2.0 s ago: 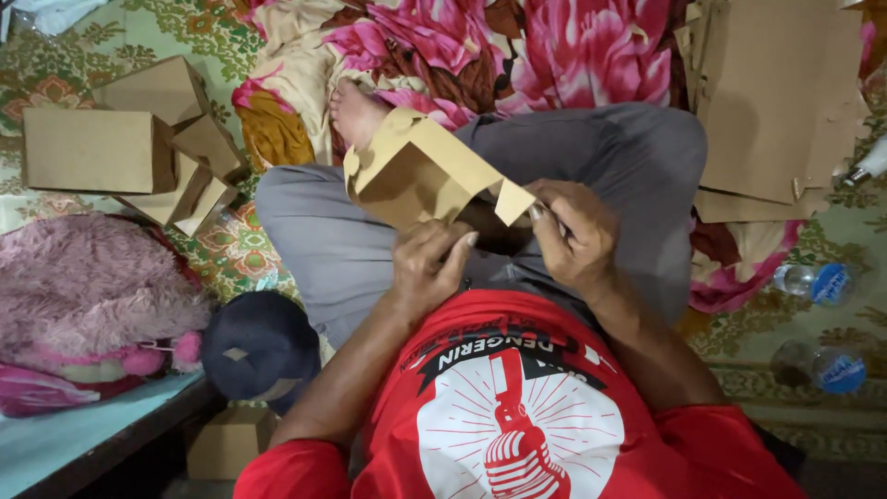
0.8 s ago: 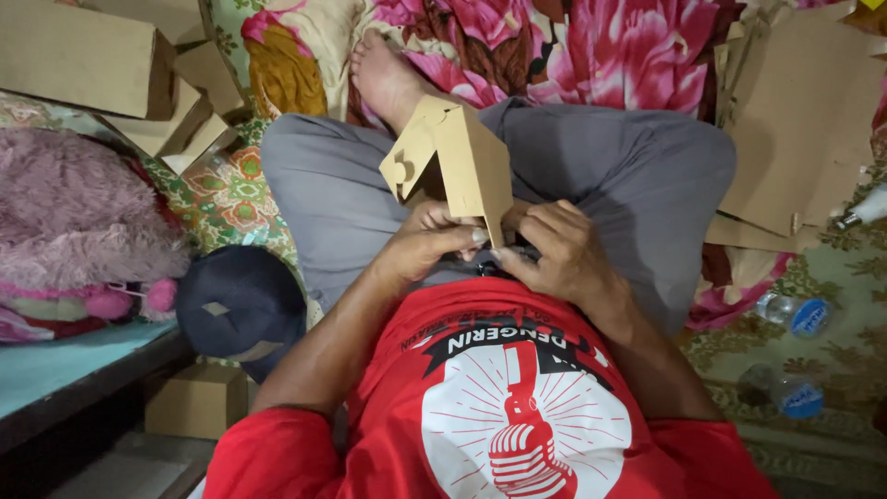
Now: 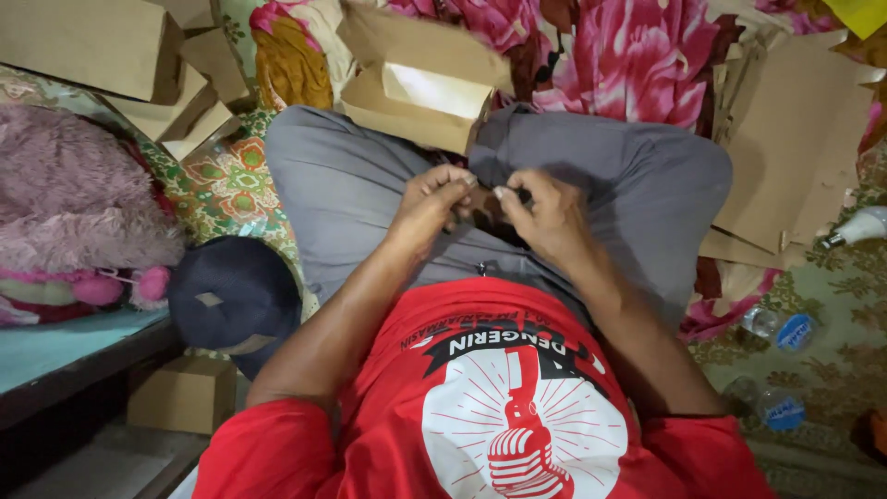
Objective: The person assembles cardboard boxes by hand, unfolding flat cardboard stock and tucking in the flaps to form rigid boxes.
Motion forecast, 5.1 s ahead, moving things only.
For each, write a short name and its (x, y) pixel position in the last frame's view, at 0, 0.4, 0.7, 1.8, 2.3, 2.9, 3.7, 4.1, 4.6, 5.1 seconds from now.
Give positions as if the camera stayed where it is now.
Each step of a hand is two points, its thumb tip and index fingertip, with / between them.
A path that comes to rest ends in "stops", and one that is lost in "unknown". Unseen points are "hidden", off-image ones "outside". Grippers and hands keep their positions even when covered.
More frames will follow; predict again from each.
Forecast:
partly folded brown cardboard box: (419, 86) (439, 51) (446, 44) (556, 160) (519, 136) (527, 123) (529, 129) (537, 120) (520, 76) (478, 48)
left hand: (469, 184)/(472, 183) (481, 188)/(471, 212) (478, 197)/(465, 217) (464, 178)/(457, 159) (424, 143)/(434, 133) (412, 128)/(422, 110) (408, 140)/(375, 122) (498, 116)/(507, 144) (545, 79)/(543, 105) (526, 88)/(529, 115)
right hand: (501, 191)/(513, 183) (477, 80)/(492, 28) (472, 63)/(497, 38) (467, 221)/(463, 209) (627, 107)/(671, 68) (634, 101)/(672, 62) (615, 125)/(621, 108) (616, 125)/(623, 105) (602, 129)/(590, 119) (578, 129)/(586, 125)

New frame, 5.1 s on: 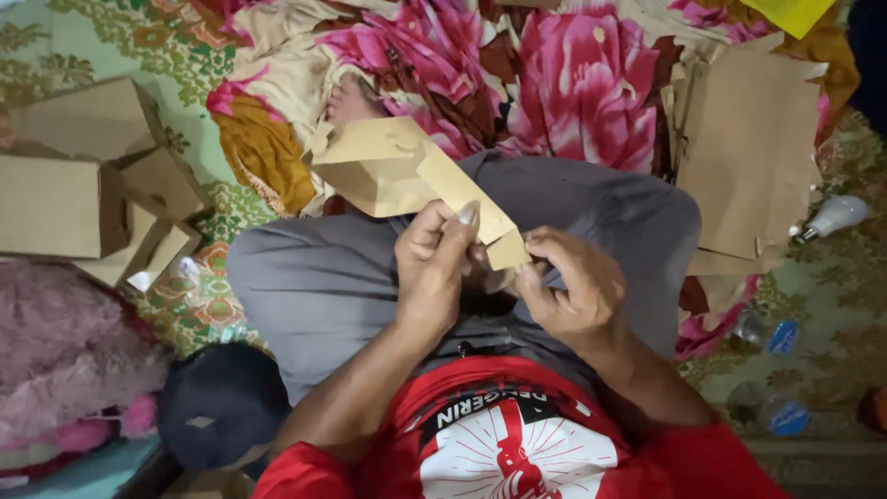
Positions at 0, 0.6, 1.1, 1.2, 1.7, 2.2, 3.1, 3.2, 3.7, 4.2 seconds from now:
partly folded brown cardboard box: (413, 177) (431, 195) (425, 191) (425, 191) (427, 190) (428, 186) (428, 189) (428, 191) (431, 202) (429, 198)
left hand: (468, 208)/(477, 229) (484, 212)/(486, 236) (481, 211)/(484, 231) (476, 210)/(480, 231) (481, 209)/(485, 230) (479, 206)/(486, 223) (492, 215)/(494, 226) (496, 219)/(499, 229) (503, 231)/(503, 235) (512, 225)/(508, 240)
right hand: (526, 253)/(532, 248) (518, 260)/(526, 246) (529, 252)/(530, 249) (517, 255)/(519, 252) (508, 266)/(521, 259) (507, 261)/(516, 258) (505, 247)/(529, 240) (505, 245)/(530, 238) (517, 243)/(536, 230) (513, 244)/(522, 241)

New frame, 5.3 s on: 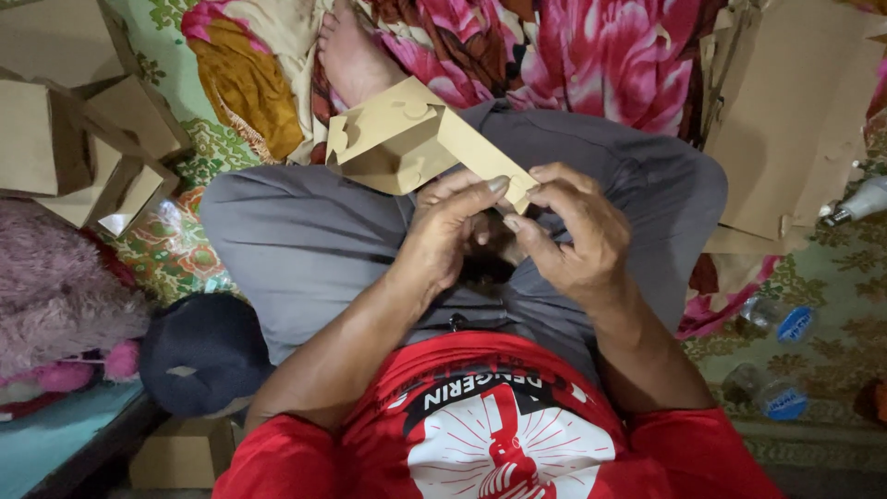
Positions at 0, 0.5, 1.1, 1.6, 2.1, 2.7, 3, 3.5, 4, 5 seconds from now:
partly folded brown cardboard box: (421, 141) (419, 143) (420, 142) (421, 142) (421, 141) (434, 127) (477, 117) (480, 128) (490, 113) (508, 149)
left hand: (508, 183)/(509, 181) (510, 188)/(507, 196) (501, 193)/(503, 187) (496, 189)/(503, 184) (474, 175)/(488, 182) (491, 199)/(492, 202) (508, 225)/(507, 225) (500, 208)/(508, 204) (508, 209)/(522, 187) (548, 242)/(555, 223)
right hand: (513, 213)/(534, 196) (510, 212)/(530, 196) (515, 209)/(538, 195) (513, 210)/(535, 194) (512, 214)/(534, 198) (484, 244)/(522, 244) (498, 238)/(520, 250) (499, 229)/(522, 214) (524, 213)/(529, 203) (582, 204)/(578, 212)

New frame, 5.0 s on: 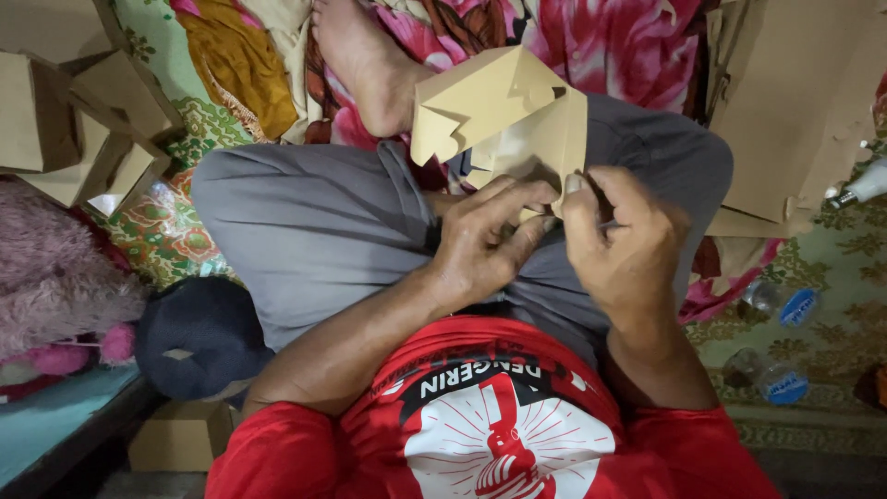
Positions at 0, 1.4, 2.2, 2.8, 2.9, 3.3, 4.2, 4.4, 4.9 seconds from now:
partly folded brown cardboard box: (506, 122) (484, 120) (463, 139) (461, 144) (457, 145) (445, 140) (452, 137) (466, 133) (481, 119)
left hand: (547, 219)/(554, 198) (538, 209)/(543, 202) (527, 191)/(534, 197) (531, 196)/(536, 201) (531, 198)/(533, 204) (511, 195)/(514, 205) (516, 184)/(517, 194) (515, 177)/(516, 194) (543, 235)/(542, 219)
right hand: (582, 178)/(578, 187) (555, 188)/(550, 201) (549, 188)/(550, 185) (549, 184)/(546, 182) (548, 183)/(541, 179) (533, 195)/(536, 177) (550, 177)/(540, 181) (561, 165)/(554, 171) (576, 150)/(567, 162)

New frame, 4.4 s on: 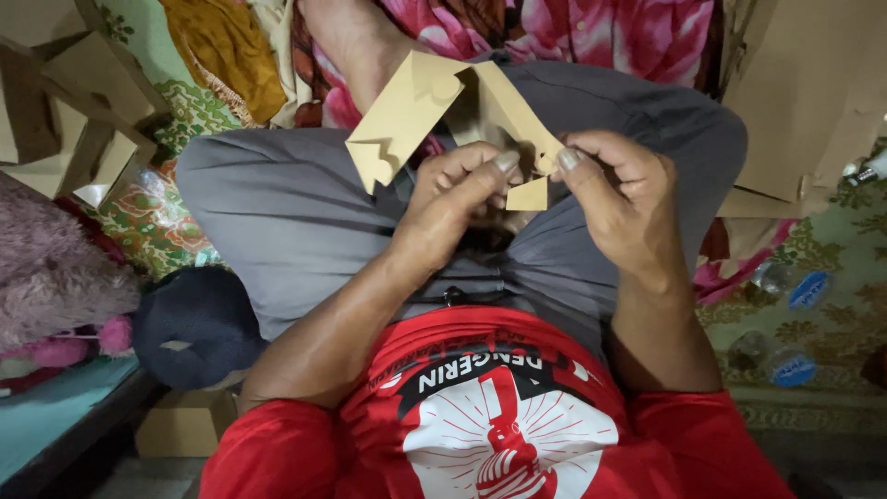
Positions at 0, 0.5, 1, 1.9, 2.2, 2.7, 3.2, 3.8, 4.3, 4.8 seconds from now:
partly folded brown cardboard box: (460, 116) (477, 100) (478, 91) (494, 67) (487, 71) (478, 64) (474, 67) (452, 81) (446, 79) (441, 88)
left hand: (513, 164)/(515, 182) (544, 223)/(543, 206) (557, 204)/(534, 169) (519, 168)/(524, 161) (524, 173)/(527, 175) (534, 179)/(533, 178) (538, 183)/(531, 180) (539, 181)/(530, 182) (540, 179)/(527, 179) (530, 173)/(523, 184)
right hand: (563, 150)/(555, 157) (579, 133)/(569, 146) (579, 133)/(570, 143) (588, 135)/(590, 118) (589, 139)/(588, 106) (574, 147)/(567, 125) (573, 146)/(577, 111) (556, 153)/(554, 148) (552, 159)/(549, 157) (545, 159)/(539, 156)

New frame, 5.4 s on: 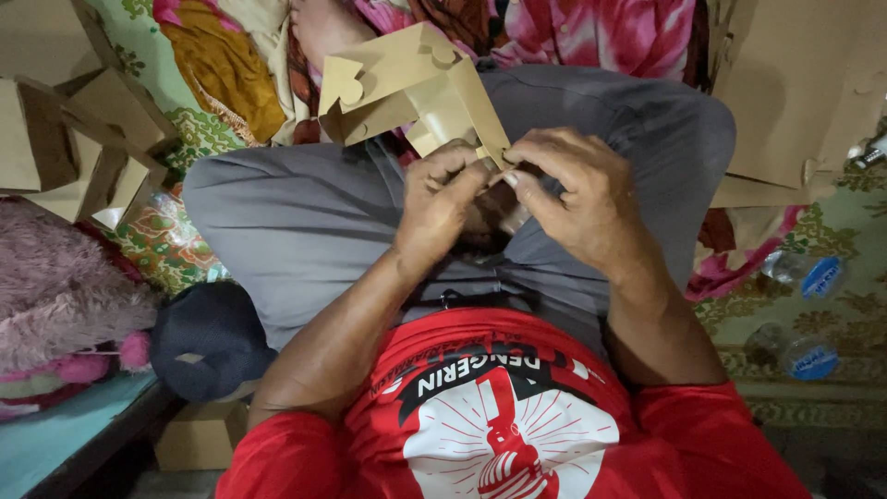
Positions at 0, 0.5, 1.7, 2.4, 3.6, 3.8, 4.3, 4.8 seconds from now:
partly folded brown cardboard box: (416, 91) (411, 96) (410, 129) (403, 128) (410, 121) (412, 122) (410, 123) (422, 117)
left hand: (494, 164)/(491, 183) (488, 169)/(484, 187) (494, 193)/(493, 214) (499, 233)/(502, 219) (500, 210)/(490, 200) (504, 216)/(493, 205) (498, 204)/(491, 205) (494, 212)/(489, 192)
right hand: (517, 170)/(506, 155) (509, 183)/(502, 149) (517, 191)/(513, 189) (511, 190)/(507, 186) (516, 189)/(507, 181) (517, 189)/(508, 181) (514, 190)/(505, 180) (514, 182)/(509, 166)

